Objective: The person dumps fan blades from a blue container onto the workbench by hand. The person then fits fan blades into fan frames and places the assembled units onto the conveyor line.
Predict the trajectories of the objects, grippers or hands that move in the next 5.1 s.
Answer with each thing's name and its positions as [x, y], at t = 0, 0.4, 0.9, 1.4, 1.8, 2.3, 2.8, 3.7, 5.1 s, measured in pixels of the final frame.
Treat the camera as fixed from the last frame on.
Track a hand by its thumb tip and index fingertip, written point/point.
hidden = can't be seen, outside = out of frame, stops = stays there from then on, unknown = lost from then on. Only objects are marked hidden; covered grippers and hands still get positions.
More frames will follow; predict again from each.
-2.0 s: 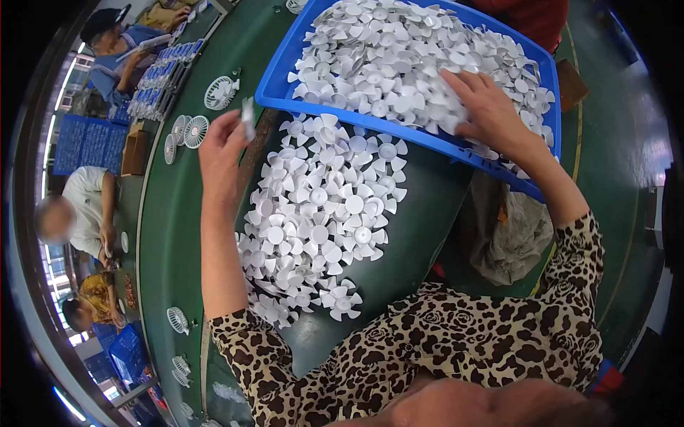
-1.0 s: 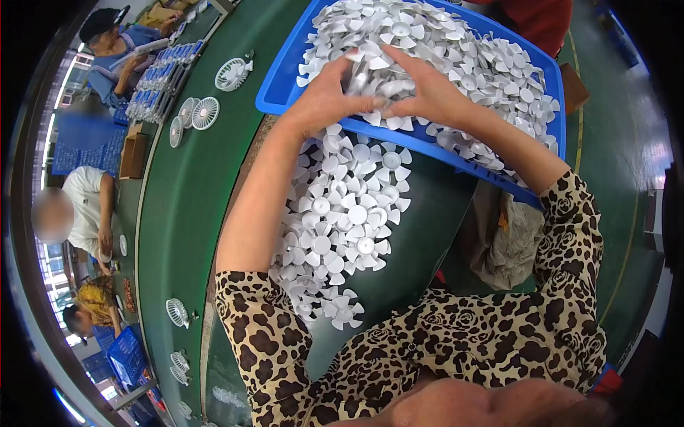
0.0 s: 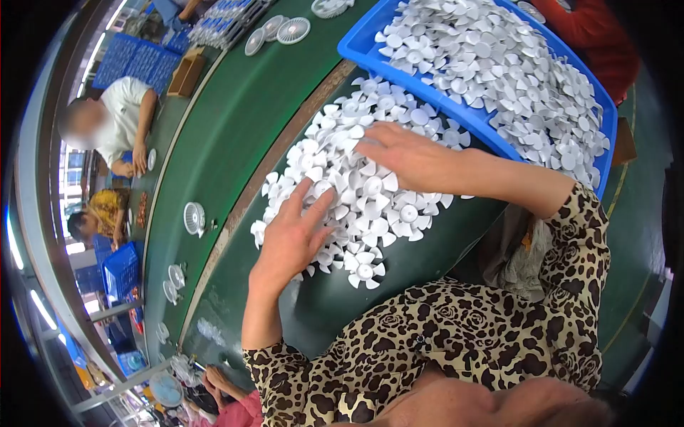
round white fan frame: [193, 218] [193, 218] [193, 218] [193, 218] [193, 218] [193, 218] [193, 218] [193, 218] [217, 317]
round white fan frame: [176, 275] [176, 275] [176, 275] [176, 275] [176, 275] [176, 275] [176, 275] [187, 283] [229, 326]
round white fan frame: [170, 290] [170, 290] [170, 290] [170, 290] [170, 290] [170, 290] [170, 290] [180, 282] [196, 293]
white fan blade: hidden hidden hidden hidden hidden [283, 338] [273, 333] [269, 325] [277, 332]
left hand: [326, 232]/[330, 194] [393, 288]/[393, 265] [361, 282]/[354, 274] outside outside outside [224, 297]/[224, 289] [176, 287]/[174, 279] [217, 308]/[222, 297]
right hand: [403, 170]/[362, 148] [400, 152]/[378, 135] [304, 190]/[294, 179] [283, 182]/[270, 186] [268, 132]/[249, 135] [276, 321]/[267, 318] [294, 337]/[279, 333] [290, 331]/[277, 325] [273, 321]/[259, 318]

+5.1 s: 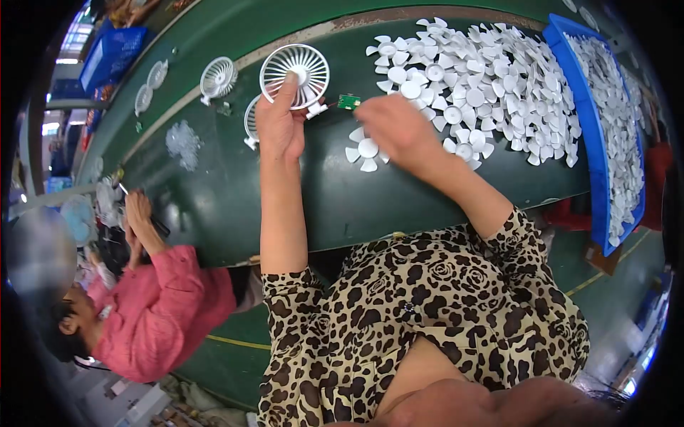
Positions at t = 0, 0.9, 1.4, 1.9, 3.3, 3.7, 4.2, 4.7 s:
round white fan frame: [295, 77] [310, 99] [330, 102] [344, 9] outside stops
round white fan frame: [262, 120] [262, 120] [262, 120] [262, 120] [286, 85] [316, 85] [325, 92] outside
white fan blade: [367, 149] [316, 104] [331, 99] [344, 9] outside stops
white fan blade: hidden hidden hidden hidden [382, 145] [324, 80] [328, 90] outside
left hand: [288, 76]/[298, 72] [286, 82]/[319, 85] [328, 97]/[328, 87] [247, 96]/[235, 92] [258, 90]/[272, 86] [283, 87]/[299, 85] [301, 94]/[301, 89] [231, 82]/[221, 81]
right hand: [370, 132]/[363, 115] [337, 112]/[332, 90] [346, 108]/[346, 95] [355, 17]/[360, 27] [377, 163]/[366, 148] [309, 105]/[303, 86] [314, 104]/[321, 93] [389, 93]/[383, 75]

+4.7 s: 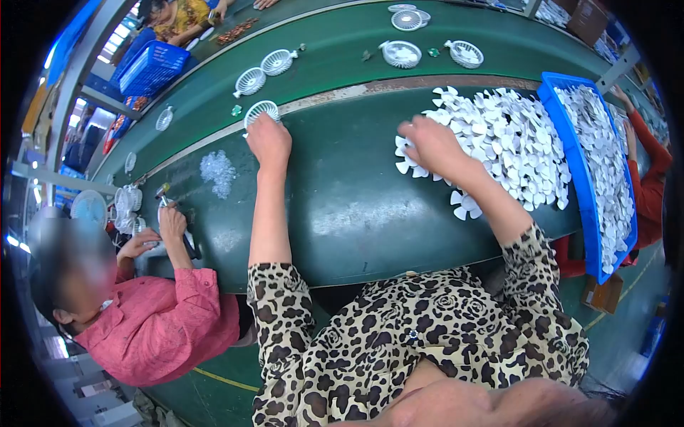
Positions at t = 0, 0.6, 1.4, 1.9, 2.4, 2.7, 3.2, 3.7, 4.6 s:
round white fan frame: [262, 117] [328, 157] [360, 151] [360, 157] [418, 40] stops
round white fan frame: [277, 62] [277, 62] [277, 62] [277, 62] [277, 62] [338, 41] [317, 88] [328, 137] [324, 138]
round white fan frame: [250, 81] [250, 81] [250, 81] [250, 81] [250, 81] [315, 48] [292, 104] [285, 164] [283, 162]
white fan blade: [409, 144] [394, 153] [362, 148] [360, 155] [418, 39] stops
white fan blade: hidden hidden hidden hidden hidden hidden hidden [412, 136] [409, 117]
left hand: [277, 124]/[268, 121] [322, 148]/[312, 149] [354, 145]/[362, 145] [357, 154]/[355, 146] [324, 95]/[308, 75] [329, 63]/[329, 49] [306, 110]/[308, 102] [329, 131]/[331, 124] [400, 176]/[404, 170]
right hand: [411, 150]/[407, 135] [400, 163]/[399, 145] [367, 164]/[366, 149] [367, 160]/[375, 151] [386, 173]/[381, 165] [375, 215]/[370, 204] [374, 216]/[371, 208] [420, 140]/[414, 133] [411, 125]/[416, 108]

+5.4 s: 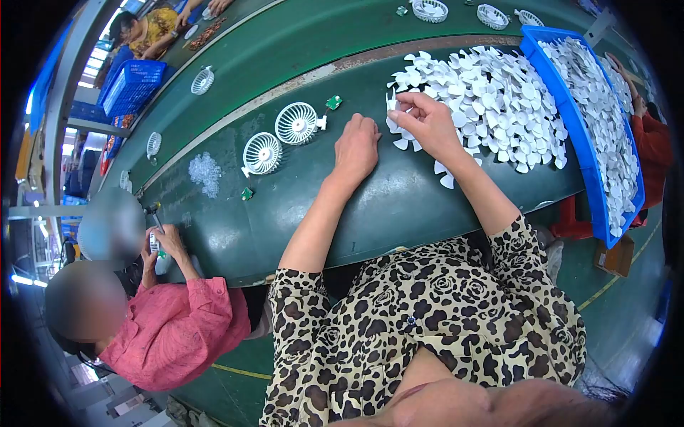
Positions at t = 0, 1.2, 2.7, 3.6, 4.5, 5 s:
round white fan frame: [297, 123] [297, 123] [321, 143] [321, 140] [373, 14] [373, 14]
round white fan frame: [262, 154] [262, 154] [262, 154] [262, 154] [301, 135] [308, 136]
white fan blade: [393, 106] [326, 181] [317, 153] [318, 137] [373, 14] [373, 14]
white fan blade: hidden hidden hidden hidden [385, 133] [366, 151]
right hand: [394, 116]/[397, 101] [353, 183]/[344, 165] [349, 158]/[342, 138] [334, 145]/[339, 138] [375, 135]/[366, 122] [375, 161]/[372, 149]

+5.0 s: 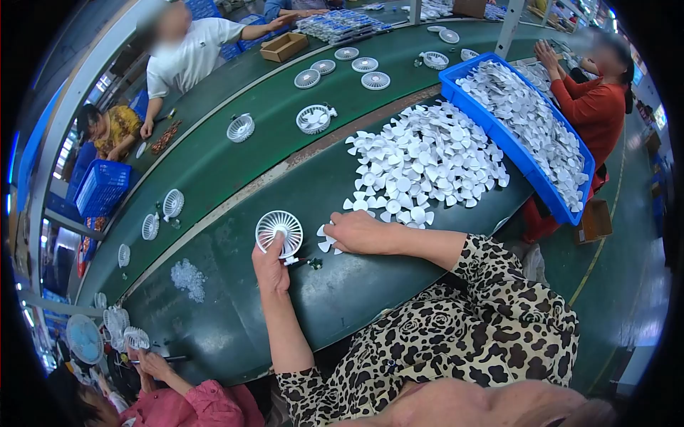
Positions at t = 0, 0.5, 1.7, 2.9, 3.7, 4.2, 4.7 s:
round white fan frame: [279, 234] [296, 234] [294, 132] [399, 62] stops
round white fan frame: [240, 128] [240, 128] [240, 128] [273, 229] [283, 235] [281, 238] [288, 198]
white fan blade: [331, 238] [294, 239] [293, 131] [399, 62] stops
white fan blade: hidden hidden hidden hidden [310, 225] [279, 238] [288, 198]
left hand: [279, 233]/[276, 227] [276, 228]/[295, 225] [278, 233]/[273, 227] [275, 233]/[276, 225] [277, 226]/[289, 222] stops
right hand: [340, 242]/[336, 233] [311, 246]/[304, 233] [304, 130]/[313, 128] [325, 226]/[314, 217] [324, 229]/[318, 211] [299, 229]/[287, 210] [297, 193]/[304, 195]

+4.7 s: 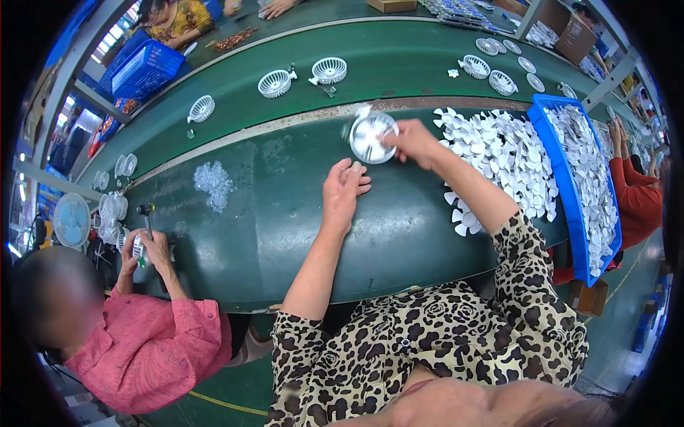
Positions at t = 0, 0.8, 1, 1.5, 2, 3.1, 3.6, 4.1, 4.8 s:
round white fan frame: [374, 138] [465, 62] stops
round white fan frame: [329, 70] [329, 70] [416, 37] [409, 102] [384, 156] [356, 171] [365, 173] [369, 182] [414, 70]
round white fan frame: [275, 83] [300, 73] [328, 69] [304, 138] [290, 173] stops
white fan blade: [374, 138] [465, 62] stops
white fan blade: hidden hidden hidden hidden hidden [399, 209] [369, 172] [368, 181] [414, 70]
left hand: [360, 167]/[358, 162] [293, 89]/[294, 68] [340, 79]/[347, 67] [319, 145]/[328, 132] [344, 145]/[350, 133] [353, 170]/[353, 163] [352, 163]/[363, 167] [365, 178]/[360, 172] [286, 108]/[273, 99]
right hand: [378, 138]/[382, 143] [370, 203]/[369, 198] [369, 204]/[367, 198] [369, 205]/[367, 200] [432, 155]/[433, 137] [404, 221]/[399, 204] [371, 185]/[369, 170] [372, 186]/[376, 166] [439, 129]/[438, 114]

